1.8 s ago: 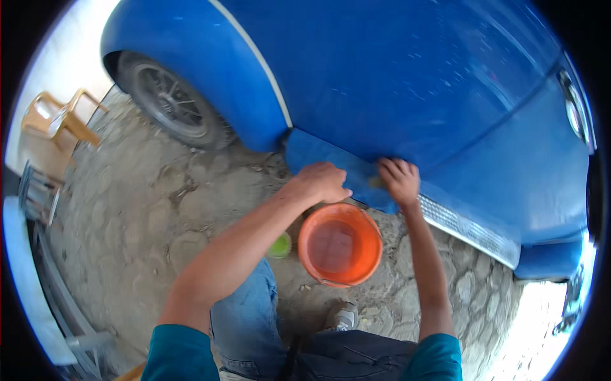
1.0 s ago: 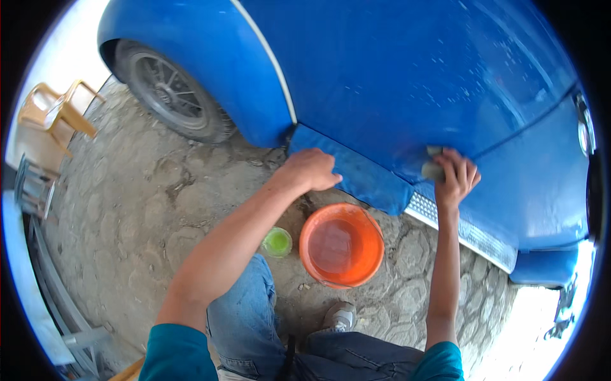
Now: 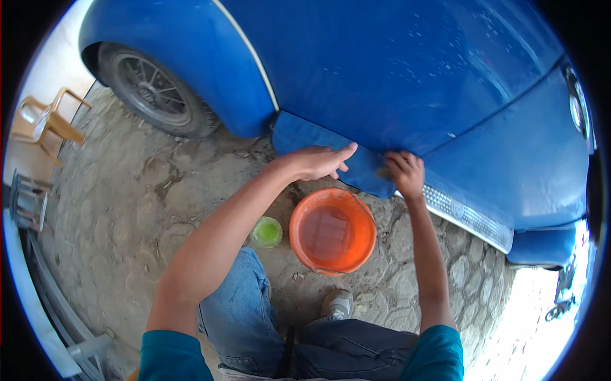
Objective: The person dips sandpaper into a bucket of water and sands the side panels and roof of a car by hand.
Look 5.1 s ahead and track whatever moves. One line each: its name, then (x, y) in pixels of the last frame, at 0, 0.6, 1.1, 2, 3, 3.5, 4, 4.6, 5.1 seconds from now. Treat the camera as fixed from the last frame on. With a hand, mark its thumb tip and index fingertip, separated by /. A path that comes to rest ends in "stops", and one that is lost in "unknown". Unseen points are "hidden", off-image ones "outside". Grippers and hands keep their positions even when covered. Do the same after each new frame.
folded gray-brown sandpaper: (384, 170) (382, 170) (371, 155) (413, 161) (385, 168) (379, 160) (359, 147) (364, 147) (451, 112)
left hand: (353, 152)/(337, 170) (347, 139)/(338, 169) (358, 158)/(339, 177) (338, 140)/(319, 161) (350, 160)/(324, 173) (345, 162)/(321, 174) (343, 158)/(319, 177) (344, 143)/(324, 170) (347, 149)/(327, 162)
right hand: (391, 167)/(389, 160) (388, 166)/(385, 158) (381, 154)/(378, 147) (417, 157)/(418, 151) (393, 158)/(390, 155) (389, 152)/(385, 143) (376, 142)/(368, 130) (379, 143)/(371, 132) (443, 117)/(452, 95)

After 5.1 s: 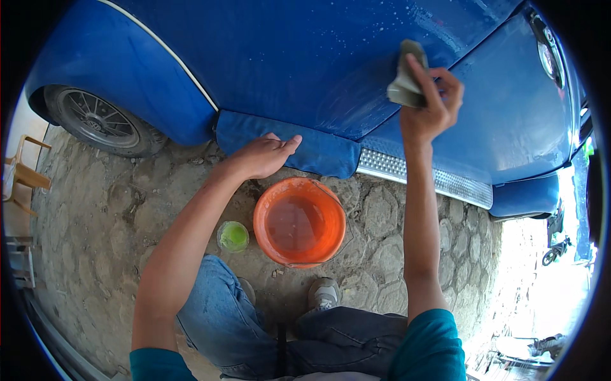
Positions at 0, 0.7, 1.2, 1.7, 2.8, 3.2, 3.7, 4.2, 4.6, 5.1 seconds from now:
folded gray-brown sandpaper: (408, 78) (371, 92) (424, 72) (395, 77) hidden hidden outside outside outside hidden
left hand: (300, 136)/(284, 153) (296, 129)/(278, 159) (299, 124)/(284, 153) (301, 131)/(285, 149) (274, 152)/(275, 135) outside unknown
right hand: (400, 85)/(406, 60) (374, 94)/(372, 75) (408, 76)/(413, 57) (399, 78)/(397, 52) unknown

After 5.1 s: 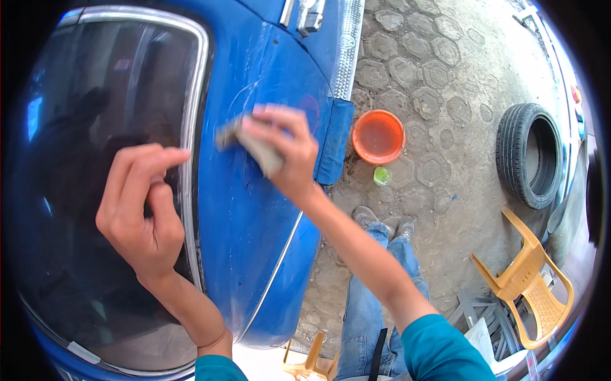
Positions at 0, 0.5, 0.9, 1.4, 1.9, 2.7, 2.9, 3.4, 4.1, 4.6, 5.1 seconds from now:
folded gray-brown sandpaper: (250, 144) (257, 78) (266, 78) (258, 44) (259, 52) (315, 89) (253, 157) (308, 172) (314, 168) (307, 169) (301, 167)
left hand: (162, 178)/(185, 150) (155, 171)/(180, 150) (154, 162)/(178, 143) (157, 161)/(179, 142) (153, 160)/(173, 142) (185, 154)/(211, 129) (207, 156)/(234, 120) (250, 162)/(269, 121) (318, 233)/(325, 215) (336, 268)/(334, 258) (335, 268)/(330, 257)
right hand: (251, 135)/(247, 115) (253, 103)/(244, 78) (271, 91)/(264, 58) (264, 78)/(261, 33) (264, 88)/(254, 51) (309, 110)/(304, 87) (276, 177)/(257, 148) (306, 191)/(300, 167) (322, 178)/(315, 160) (302, 172)/(306, 163) (303, 169)/(308, 152)

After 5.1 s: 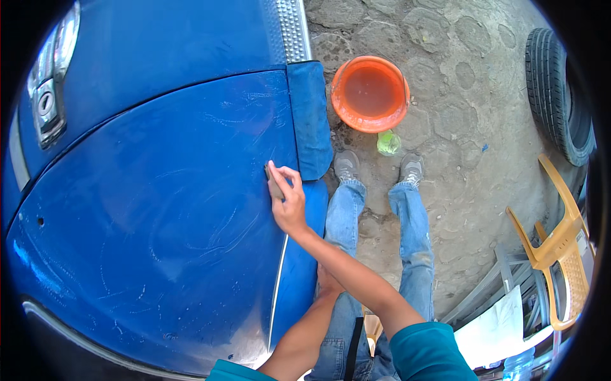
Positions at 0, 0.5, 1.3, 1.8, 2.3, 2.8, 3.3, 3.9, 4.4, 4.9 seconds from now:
folded gray-brown sandpaper: (273, 182) (293, 157) (242, 107) (262, 87) (275, 87) (299, 90) (284, 91) (248, 85) (246, 98) (234, 125)
right hand: (278, 181)/(276, 158) (292, 154)/(294, 147) (254, 114)/(250, 93) (270, 96)/(266, 82) (281, 86)/(283, 78) (302, 89)/(305, 87) (277, 89)/(282, 90) (260, 108)/(249, 93) (244, 124)/(246, 118) (230, 131)/(233, 129)

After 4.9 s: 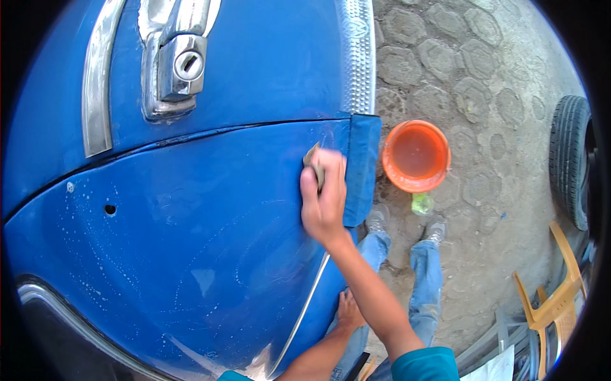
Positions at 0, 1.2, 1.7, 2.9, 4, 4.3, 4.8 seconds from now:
folded gray-brown sandpaper: (314, 164) (350, 138) (329, 133) (320, 172) (181, 315) (166, 248) (141, 188)
left hand: (369, 308)/(363, 289) (375, 309)/(370, 291) (368, 312)/(366, 295) (370, 309)/(367, 303) (161, 358)/(175, 353) (180, 365)/(188, 361) (196, 365)/(203, 363)
right hand: (310, 168)/(313, 167) (347, 167)/(345, 145) (331, 177)/(326, 150) (311, 208)/(305, 171) (202, 296)/(162, 279) (198, 233)/(136, 216) (180, 198)/(112, 170)

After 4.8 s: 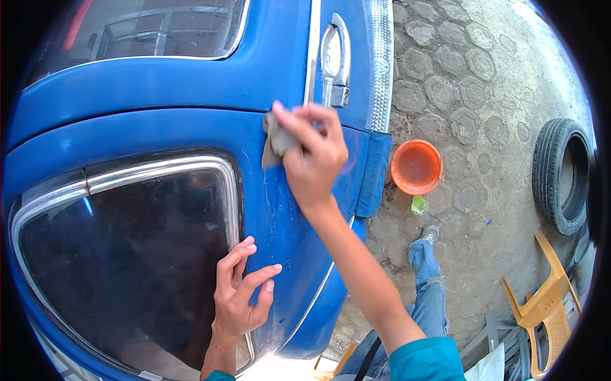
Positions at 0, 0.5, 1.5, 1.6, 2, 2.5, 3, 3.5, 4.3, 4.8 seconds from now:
folded gray-brown sandpaper: (278, 140) (270, 171) (357, 149) (359, 148) (356, 141) (342, 150) (364, 155) (332, 189) (316, 227) (286, 254)
left hand: (262, 281)/(274, 271) (256, 287)/(268, 279) (255, 284)/(271, 275) (256, 283)/(272, 274) (255, 289)/(267, 280) (251, 289)/(263, 280) (260, 283)/(273, 275) (253, 279)/(264, 274) (260, 267)/(271, 260) (257, 261)/(269, 252)
right hand: (291, 153)/(276, 125) (300, 178)/(288, 151) (357, 158)/(358, 141) (361, 153)/(360, 137) (355, 137)/(356, 133) (340, 150)/(346, 143) (357, 150)/(359, 149) (335, 190)/(335, 186) (324, 226)/(326, 216) (293, 258)/(291, 245)

